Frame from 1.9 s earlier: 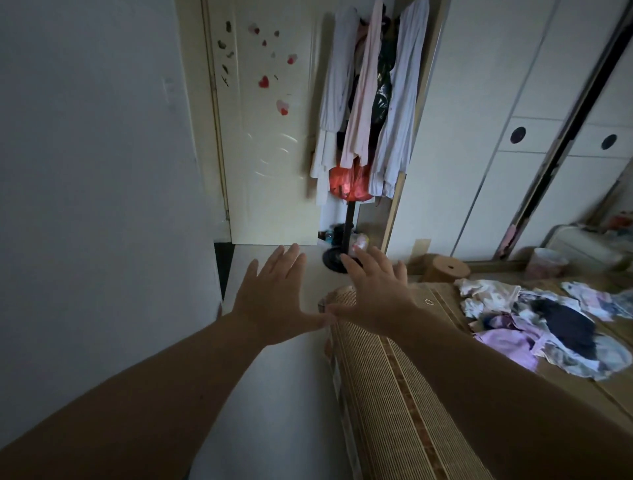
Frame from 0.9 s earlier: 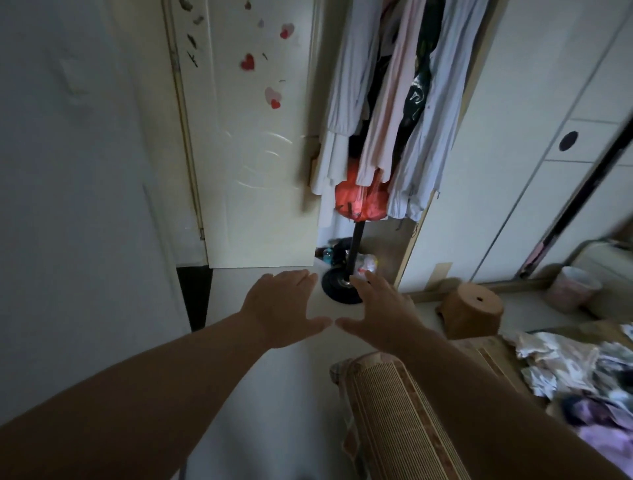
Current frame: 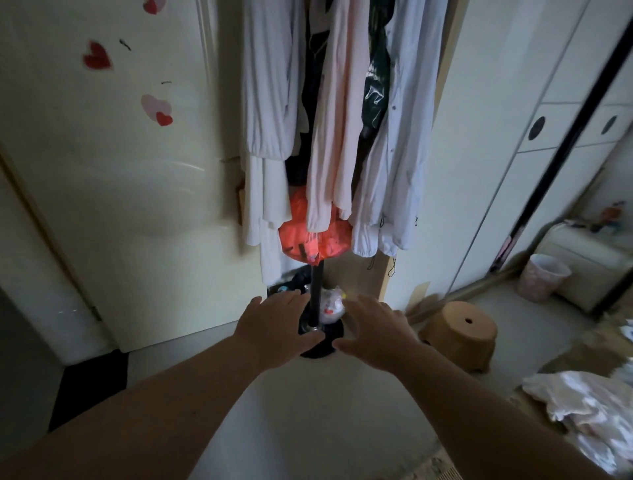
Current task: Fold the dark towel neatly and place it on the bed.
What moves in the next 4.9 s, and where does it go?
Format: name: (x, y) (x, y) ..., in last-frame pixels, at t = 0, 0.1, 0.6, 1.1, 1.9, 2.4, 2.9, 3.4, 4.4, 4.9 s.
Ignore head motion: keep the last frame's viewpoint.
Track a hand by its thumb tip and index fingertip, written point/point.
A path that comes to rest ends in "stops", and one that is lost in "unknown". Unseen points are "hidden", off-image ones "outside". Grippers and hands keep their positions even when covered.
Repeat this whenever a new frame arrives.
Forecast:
left hand: (322, 330)/(308, 290) (320, 305)/(311, 275) (390, 272)/(391, 248) (492, 245)/(494, 232) (599, 257)/(625, 254) outside outside outside outside (623, 356)/outside
right hand: (332, 340)/(341, 296) (326, 317)/(337, 281) (387, 280)/(407, 261) (481, 245)/(504, 245) (606, 261)/outside outside outside outside outside (630, 355)/outside

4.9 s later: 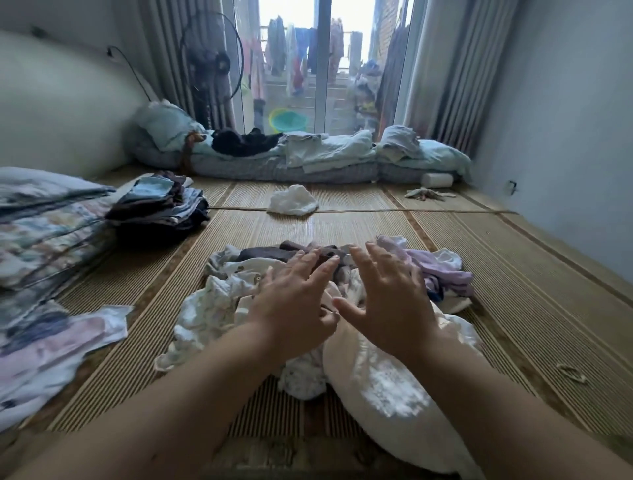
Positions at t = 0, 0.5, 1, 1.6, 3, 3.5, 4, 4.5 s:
dark grey towel: (282, 256) (282, 256) (282, 256) (282, 256) (416, 270) (377, 200) (275, 276) (228, 236)
white bear-print garment: (267, 287) (267, 287) (292, 303) (387, 315) (436, 322) stops
cream satin garment: (396, 386) (396, 386) (402, 338) (487, 340) (555, 305) (555, 305) (555, 305) hidden
white garment with pale green print: (203, 322) (203, 322) (214, 318) (305, 321) (388, 358) stops
left hand: (341, 310)/(339, 247) (315, 343)/(299, 278) (286, 318)/(266, 267) (378, 336)/(368, 302) (390, 280)/(380, 266) (336, 183)/(339, 182) (245, 215)/(261, 192) (212, 145)/(212, 133)
right hand: (331, 299)/(353, 245) (340, 378)/(374, 301) (327, 360)/(351, 300) (413, 357)/(426, 307) (443, 271)/(452, 270) (448, 120)/(440, 126) (282, 206)/(291, 206) (276, 128)/(267, 118)

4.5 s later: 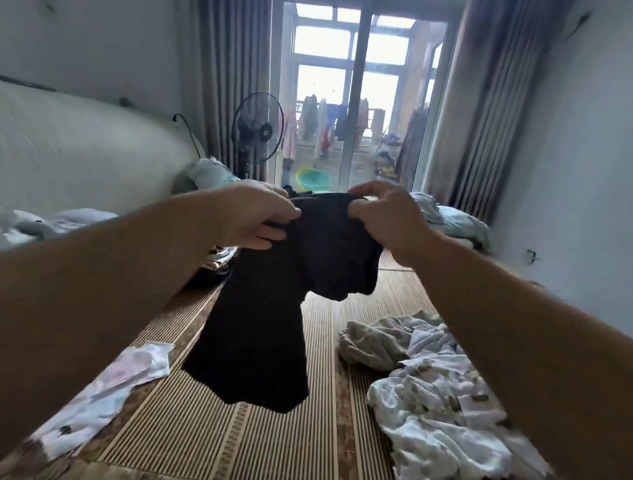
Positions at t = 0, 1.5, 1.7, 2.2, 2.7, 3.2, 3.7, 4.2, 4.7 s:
dark grey towel: (282, 287) (314, 219) (298, 275) (289, 384) (290, 370) (289, 370) (276, 413) (275, 393) (277, 340)
left hand: (298, 218)/(298, 209) (289, 182)/(284, 183) (272, 284)/(269, 276) (248, 469)/(251, 457) (266, 382)/(257, 347) (256, 431)/(276, 396) (236, 407)/(239, 411) (271, 449)/(276, 395) (279, 376)/(281, 348)
right hand: (349, 210)/(342, 202) (339, 175)/(337, 169) (320, 281)/(320, 273) (312, 461)/(304, 450) (308, 364)/(320, 334) (320, 425)/(305, 403) (317, 398)/(316, 398) (287, 442)/(284, 398) (281, 380)/(286, 349)

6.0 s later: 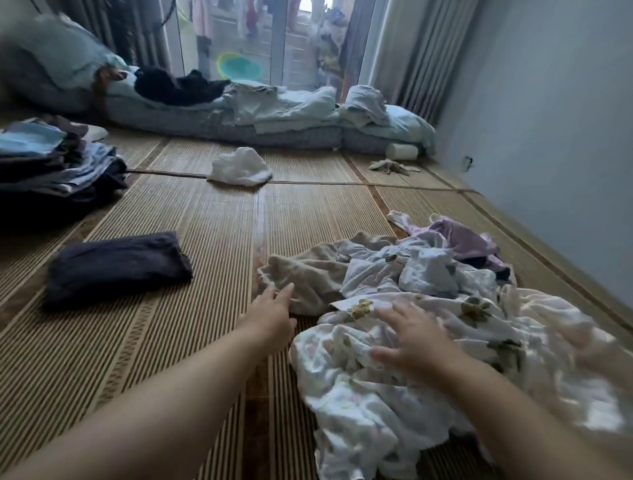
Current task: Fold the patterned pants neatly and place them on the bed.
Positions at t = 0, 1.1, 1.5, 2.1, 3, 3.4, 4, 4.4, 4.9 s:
beige patterned pants: (309, 274) (365, 189) (269, 225) (245, 357) (197, 207) (186, 198) (159, 176) (193, 144) (158, 138)
left hand: (296, 318)/(290, 277) outside outside (267, 143)/(246, 123) outside unknown
right hand: (367, 345)/(371, 300) outside/(382, 3) outside (210, 204)/(239, 198) outside unknown

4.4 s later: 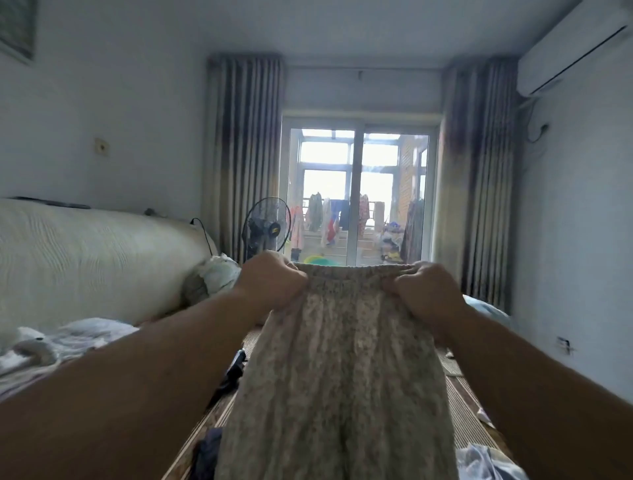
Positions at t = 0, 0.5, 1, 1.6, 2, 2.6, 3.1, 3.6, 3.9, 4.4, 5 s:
beige patterned pants: (341, 371) (344, 380) (348, 452) (345, 346) outside outside outside outside outside outside (248, 432)
left hand: (300, 279)/(294, 288) (377, 245)/(367, 282) (314, 315)/(313, 321) (334, 307)/(320, 310) outside outside outside outside outside outside (220, 426)/(207, 392)
right hand: (392, 286)/(392, 287) (347, 274)/(346, 269) (350, 321)/(355, 317) (377, 295)/(379, 309) outside outside outside outside outside outside (279, 406)/(281, 409)

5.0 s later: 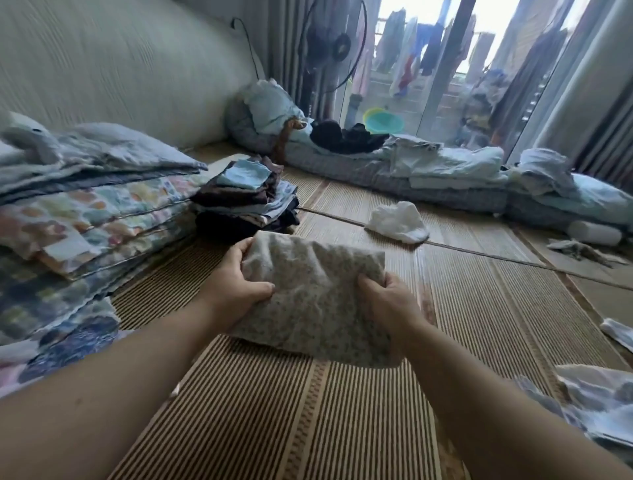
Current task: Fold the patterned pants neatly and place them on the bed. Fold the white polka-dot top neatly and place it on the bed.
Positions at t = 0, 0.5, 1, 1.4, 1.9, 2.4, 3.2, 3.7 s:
beige patterned pants: (313, 299) (301, 307) (296, 301) stops
white polka-dot top: (589, 401) (589, 401) (589, 401) (589, 401) (589, 401) (615, 370) outside (432, 446)
left hand: (275, 285)/(255, 237) (292, 294)/(281, 268) (423, 456)/(406, 377) outside outside outside unknown
right hand: (358, 274)/(358, 278) (306, 293)/(327, 267) (423, 456)/(442, 373) outside outside outside unknown

